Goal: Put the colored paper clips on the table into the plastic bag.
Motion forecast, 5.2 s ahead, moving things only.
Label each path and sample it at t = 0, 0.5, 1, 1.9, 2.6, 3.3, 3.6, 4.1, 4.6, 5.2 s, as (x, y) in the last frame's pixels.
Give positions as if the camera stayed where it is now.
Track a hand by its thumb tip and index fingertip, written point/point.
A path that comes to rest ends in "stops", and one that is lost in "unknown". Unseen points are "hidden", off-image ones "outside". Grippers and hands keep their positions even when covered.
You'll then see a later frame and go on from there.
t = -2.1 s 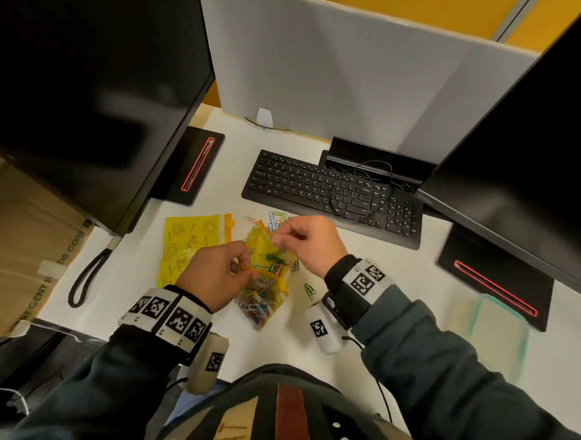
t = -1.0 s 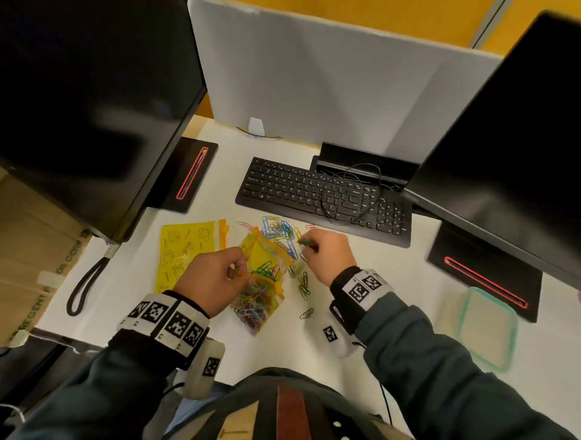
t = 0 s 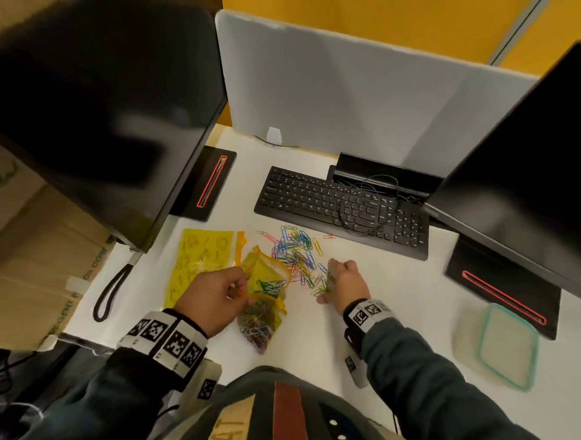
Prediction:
yellow translucent zip bag: (262, 299) (255, 290) (253, 287) (252, 282) (248, 284) (249, 288) (251, 288) (252, 289) (248, 289) (244, 288)
bunch of colored paper clips: (299, 254) (292, 246) (295, 248) (286, 246) (298, 269) (290, 263) (290, 263) (284, 255) (289, 261) (285, 263)
left hand: (252, 302)/(242, 299) (245, 291)/(235, 288) (248, 286)/(240, 282) (246, 284)/(237, 276) (238, 288)/(228, 282) (242, 290)/(232, 283) (243, 290)/(236, 284) (248, 289)/(238, 281) (240, 289)/(233, 281) (237, 285)/(229, 276)
right hand: (317, 303)/(327, 269) (295, 278)/(303, 266) (320, 273)/(314, 271) (299, 251)/(288, 221) (325, 256)/(321, 233) (308, 271)/(304, 265) (318, 267)/(312, 264) (287, 268)/(291, 246) (303, 273)/(302, 261) (301, 267)/(299, 267)

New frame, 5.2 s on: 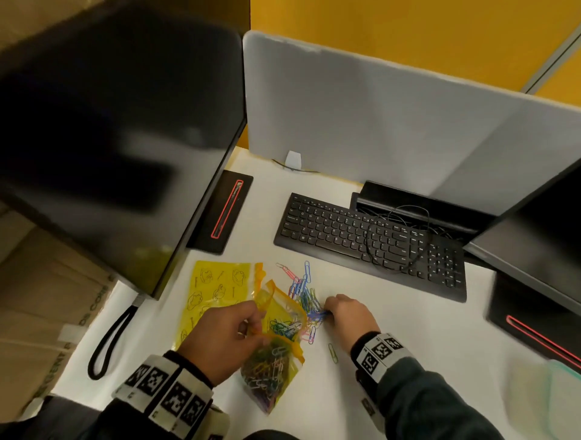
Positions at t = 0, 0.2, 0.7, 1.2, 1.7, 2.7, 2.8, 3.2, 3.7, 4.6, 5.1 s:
yellow translucent zip bag: (275, 347) (276, 347) (279, 350) (281, 354) (276, 351) (269, 351) (265, 352) (266, 354) (270, 361) (247, 349) (260, 354)
bunch of colored paper clips: (310, 304) (313, 305) (308, 310) (321, 313) (314, 309) (313, 339) (300, 311) (307, 314) (290, 326) (332, 319) (326, 344)
left hand: (266, 342)/(257, 332) (269, 343)/(262, 332) (277, 347)/(269, 337) (278, 352)/(271, 343) (267, 347)/(258, 345) (262, 348)/(254, 344) (254, 349)/(244, 348) (252, 350)/(242, 350) (265, 352)/(253, 353) (231, 352)/(216, 350) (246, 352)/(234, 346)
right hand: (330, 311)/(326, 309) (337, 313)/(332, 312) (332, 335)/(324, 327) (341, 344)/(350, 304) (312, 339)/(321, 297) (303, 288)/(285, 278) (300, 291)/(288, 258) (313, 310)/(302, 303) (297, 332)/(291, 328) (286, 327)/(281, 323) (333, 317)/(319, 314)

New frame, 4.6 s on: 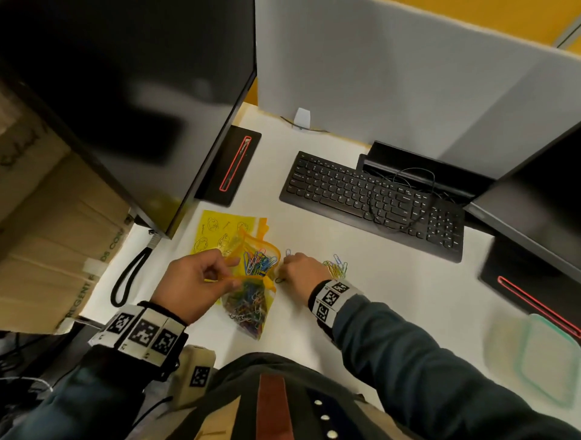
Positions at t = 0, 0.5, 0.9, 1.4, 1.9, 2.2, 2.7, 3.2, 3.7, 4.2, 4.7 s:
yellow translucent zip bag: (251, 283) (263, 289) (265, 291) (270, 292) (274, 287) (275, 275) (273, 253) (265, 260) (278, 259) (276, 257) (262, 255)
bunch of colored paper clips: (331, 269) (324, 290) (320, 283) (332, 283) (332, 296) (334, 277) (329, 280) (315, 280) (321, 283) stops
left hand: (238, 285)/(224, 281) (251, 286)/(240, 280) (253, 288)/(241, 285) (259, 287)/(250, 284) (266, 283)/(257, 280) (278, 272)/(270, 269) (265, 257)/(272, 256) (247, 272)/(261, 268) (269, 261)/(281, 259) (257, 253)/(271, 253) (236, 257)/(251, 257)
right hand: (288, 273)/(283, 271) (332, 266)/(319, 263) (321, 279)/(309, 268) (333, 257)/(322, 253) (308, 265)/(309, 257) (323, 320)/(313, 298) (332, 305)/(329, 284) (327, 275)/(320, 272) (281, 233)/(278, 227) (356, 304)/(364, 288) (355, 267)/(338, 245)

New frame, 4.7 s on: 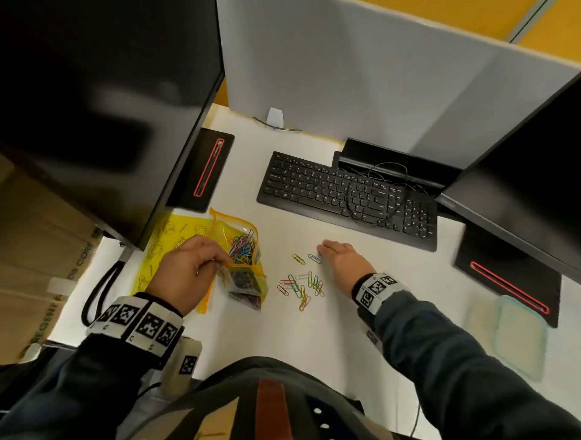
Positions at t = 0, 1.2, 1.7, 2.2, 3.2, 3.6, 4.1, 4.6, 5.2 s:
yellow translucent zip bag: (241, 260) (237, 261) (241, 260) (242, 259) (259, 261) (258, 261) (256, 264) stops
bunch of colored paper clips: (304, 284) (301, 287) (301, 296) (304, 294) (293, 303) (311, 298) (298, 301) (304, 300) (302, 294)
left hand: (214, 264)/(229, 263) (211, 264)/(226, 263) (216, 260)/(232, 255) (219, 258)/(235, 258) (240, 258)/(256, 261) (240, 258)/(253, 260) (235, 261)/(250, 261) (237, 261)/(251, 262) (240, 261)/(255, 262)
right hand: (336, 264)/(318, 243) (309, 305)/(282, 272) (309, 303)/(294, 291) (312, 293)/(300, 294) (263, 233)/(262, 212) (327, 325)/(313, 279) (318, 294)/(280, 286) (314, 296)/(300, 289) (324, 287)/(307, 279)

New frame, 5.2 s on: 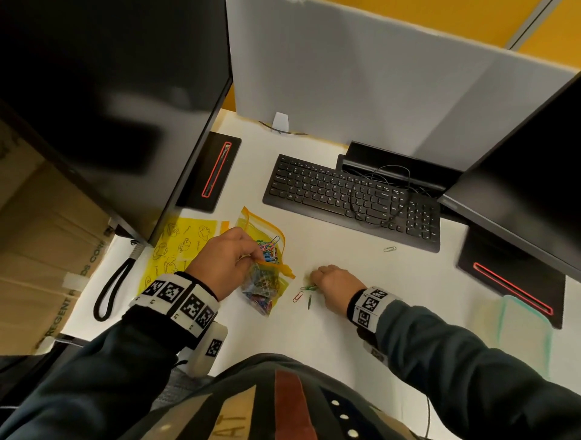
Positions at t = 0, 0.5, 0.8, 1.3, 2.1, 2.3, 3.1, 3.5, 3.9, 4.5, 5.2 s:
yellow translucent zip bag: (264, 262) (265, 268) (268, 261) (271, 261) (259, 264) (257, 264) (254, 265) (254, 265) (256, 265) (252, 265) (257, 264)
bunch of colored paper clips: (307, 291) (271, 250) (271, 255) (272, 257) (259, 265) (257, 265) (255, 266) (256, 267) (258, 267) (254, 267) (258, 270)
left hand: (248, 257)/(262, 258) (250, 257)/(263, 259) (249, 258)/(264, 259) (255, 255)/(269, 257) (238, 260)/(255, 261) (236, 261)/(252, 261) (234, 263)/(247, 262) (236, 262)/(250, 261) (237, 261)/(251, 261) (234, 262)/(247, 261) (247, 262)/(256, 258)
right hand: (329, 285)/(311, 278) (266, 241)/(268, 230) (366, 240)/(362, 230) (379, 268)/(374, 264) (319, 298)/(299, 294) (321, 301)/(311, 297) (303, 298)/(300, 295) (313, 301)/(308, 295) (329, 346)/(320, 324) (292, 280)/(290, 277) (287, 234)/(279, 227)

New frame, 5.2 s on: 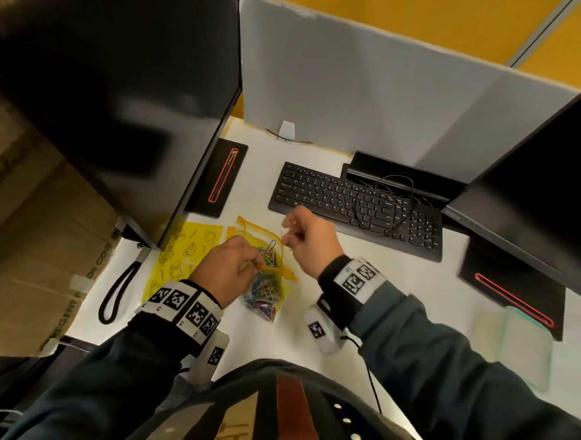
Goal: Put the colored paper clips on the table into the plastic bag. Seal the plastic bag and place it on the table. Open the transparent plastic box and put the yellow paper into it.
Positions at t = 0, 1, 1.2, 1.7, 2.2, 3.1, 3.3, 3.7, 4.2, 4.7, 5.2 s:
yellow translucent zip bag: (264, 270) (319, 255) (326, 256) (326, 258) (351, 256) (341, 238) stops
bunch of colored paper clips: (265, 277) (318, 255) (328, 264) (339, 265) (349, 266) (341, 250) stops
clear plastic box with green-rimmed lid: (520, 347) (520, 347) (520, 347) (520, 347) (520, 347) (359, 308) (348, 306) (331, 307) (325, 301) (303, 296) (303, 294)
left hand: (254, 268)/(263, 264) (288, 269)/(295, 262) (319, 275)/(325, 257) (357, 272)/(347, 272) (323, 229)/(325, 213) (361, 289)/(338, 277) (344, 294)/(323, 280) (338, 281)/(324, 270) (319, 322)/(301, 300) (292, 268)/(280, 272) (263, 258)/(252, 257)
right hand: (294, 241)/(286, 234) (361, 262)/(359, 265) (362, 271)/(356, 271) (366, 276)/(361, 280) (417, 260)/(420, 255) (392, 303)/(404, 284) (379, 311)/(375, 312) (349, 308)/(350, 313) (339, 278)/(346, 258) (317, 282)/(331, 297) (327, 279)/(345, 296)

